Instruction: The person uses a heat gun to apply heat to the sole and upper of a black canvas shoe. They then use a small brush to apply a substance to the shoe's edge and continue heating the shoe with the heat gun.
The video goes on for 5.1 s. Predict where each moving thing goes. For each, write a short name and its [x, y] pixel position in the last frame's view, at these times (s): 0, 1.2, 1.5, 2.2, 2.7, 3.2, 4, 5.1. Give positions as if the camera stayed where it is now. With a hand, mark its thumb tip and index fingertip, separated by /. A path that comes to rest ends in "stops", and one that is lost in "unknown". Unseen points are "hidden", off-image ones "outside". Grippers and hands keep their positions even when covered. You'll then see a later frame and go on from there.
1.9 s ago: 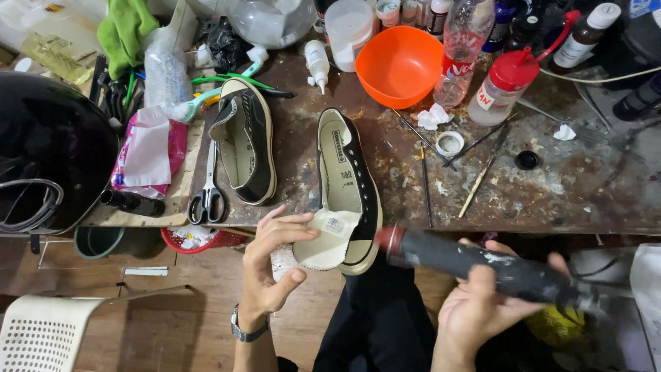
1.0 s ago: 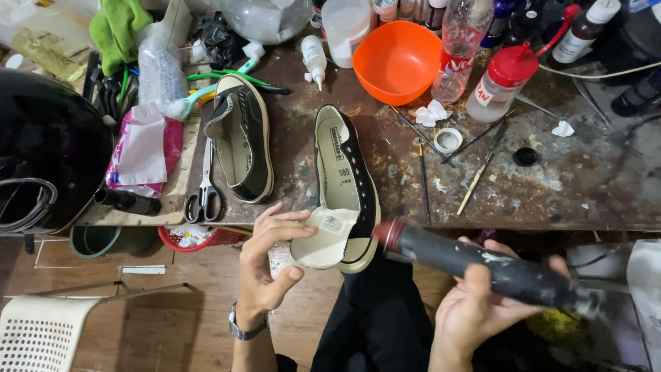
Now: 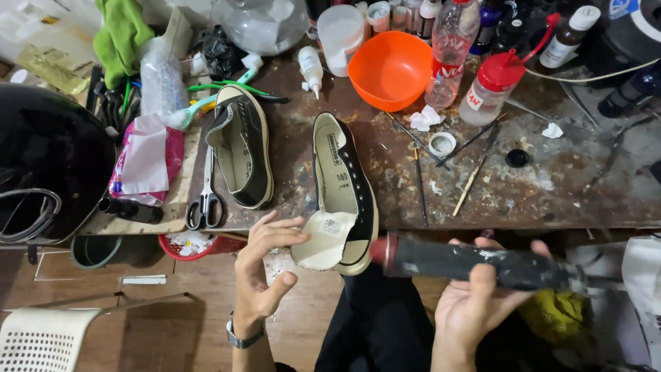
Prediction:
black heat gun with red nozzle: [477, 265] [484, 266] [487, 255] [495, 247] [486, 242] [482, 243] [473, 246] [471, 248]
left hand: [294, 277]/[305, 243] [329, 264]/[317, 226] [327, 224]/[296, 185] [334, 208]/[321, 181] [332, 223]/[329, 205] [332, 254]/[330, 230] [331, 252]/[327, 231] [323, 254]/[327, 230]
right hand: [474, 263]/[546, 261] [483, 264]/[548, 259] [488, 252]/[551, 254] [490, 241]/[571, 246] [478, 236]/[555, 238] [475, 237]/[536, 231] [470, 241]/[530, 235] [474, 243]/[523, 236]

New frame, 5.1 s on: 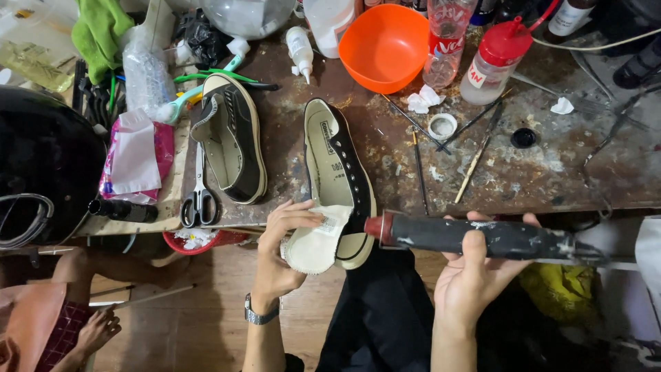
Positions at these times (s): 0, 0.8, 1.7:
left hand: [316, 250]/[319, 226] [312, 249]/[302, 213] [299, 236]/[292, 210]

